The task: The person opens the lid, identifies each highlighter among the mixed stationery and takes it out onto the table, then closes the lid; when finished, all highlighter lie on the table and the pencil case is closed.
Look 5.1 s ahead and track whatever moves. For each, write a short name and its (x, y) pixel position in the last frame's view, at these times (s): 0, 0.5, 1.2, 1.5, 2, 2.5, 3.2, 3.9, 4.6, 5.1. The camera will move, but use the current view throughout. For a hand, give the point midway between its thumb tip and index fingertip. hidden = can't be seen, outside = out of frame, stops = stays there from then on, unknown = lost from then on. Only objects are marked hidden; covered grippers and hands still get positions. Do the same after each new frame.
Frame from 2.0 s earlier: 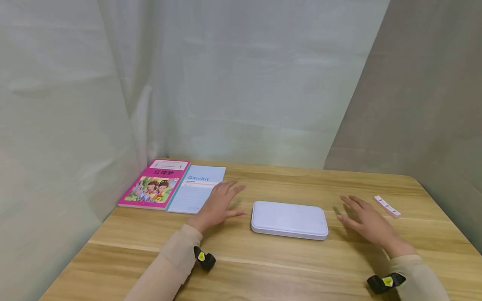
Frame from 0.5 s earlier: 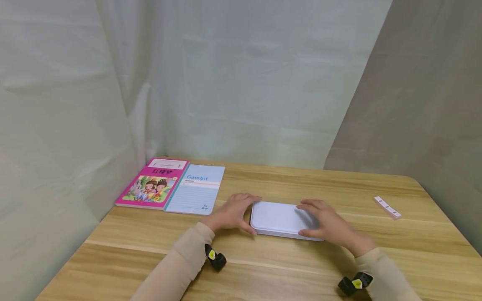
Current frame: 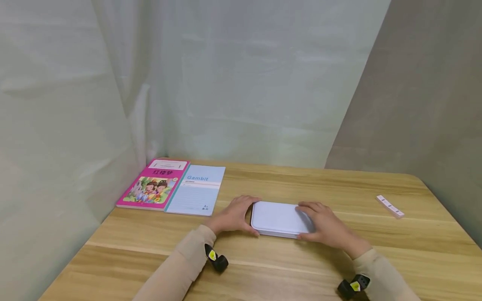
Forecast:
right hand: (289, 223) (288, 221) (288, 220) (288, 221) (288, 221) (286, 220) (287, 220) (289, 213) (292, 201) (294, 192)

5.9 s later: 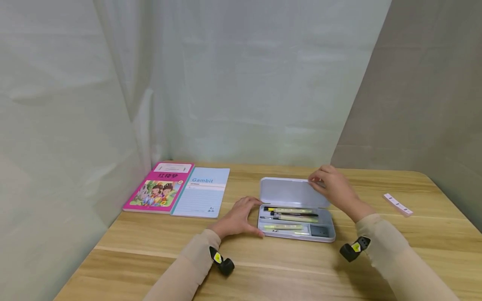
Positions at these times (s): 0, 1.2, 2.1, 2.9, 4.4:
right hand: (303, 184) (306, 192) (300, 198) (300, 197) (308, 208)

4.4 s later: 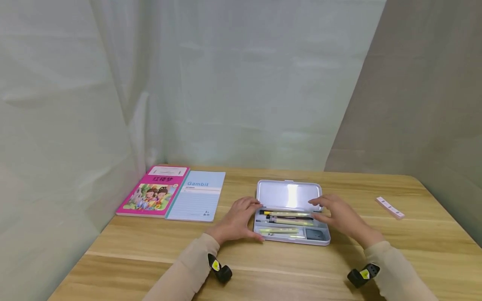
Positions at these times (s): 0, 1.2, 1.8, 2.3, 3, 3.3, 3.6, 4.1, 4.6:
yellow highlighter: (290, 214) (290, 214) (300, 209) (315, 206) (337, 208) (343, 210) (346, 214) stops
right hand: (304, 211) (299, 218) (310, 212) (327, 210) (350, 215) (356, 217) (360, 221) stops

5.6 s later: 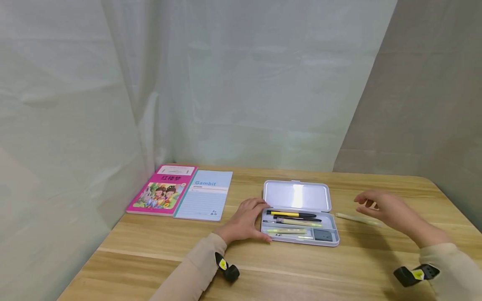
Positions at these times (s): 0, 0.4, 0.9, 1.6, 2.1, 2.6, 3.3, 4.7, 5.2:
yellow highlighter: (301, 222) (301, 222) (301, 222) (301, 223) (302, 222) (306, 220) (319, 214) (354, 209) (360, 212)
right hand: (348, 208) (333, 213) (317, 222) (312, 228) (313, 227) (318, 223) (332, 218) (366, 214) (373, 218)

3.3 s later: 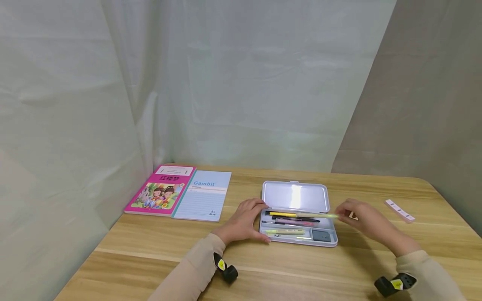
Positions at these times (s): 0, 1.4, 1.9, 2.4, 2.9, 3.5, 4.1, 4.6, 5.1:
yellow highlighter: (318, 215) (352, 210) (358, 213) stops
right hand: (331, 218) (365, 215) (371, 218) (369, 219) (369, 220) (371, 219) (367, 206) (342, 210) (319, 217)

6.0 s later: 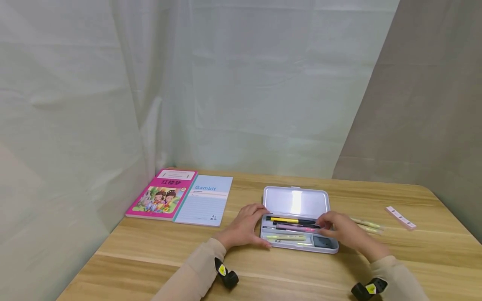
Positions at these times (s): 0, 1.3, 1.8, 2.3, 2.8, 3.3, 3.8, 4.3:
pink highlighter: (297, 228) (297, 228) (298, 229) (302, 226) (311, 223) (321, 221) (334, 222) (345, 225)
right hand: (309, 232) (307, 235) (309, 232) (313, 229) (322, 226) (332, 225) (345, 227) (358, 232)

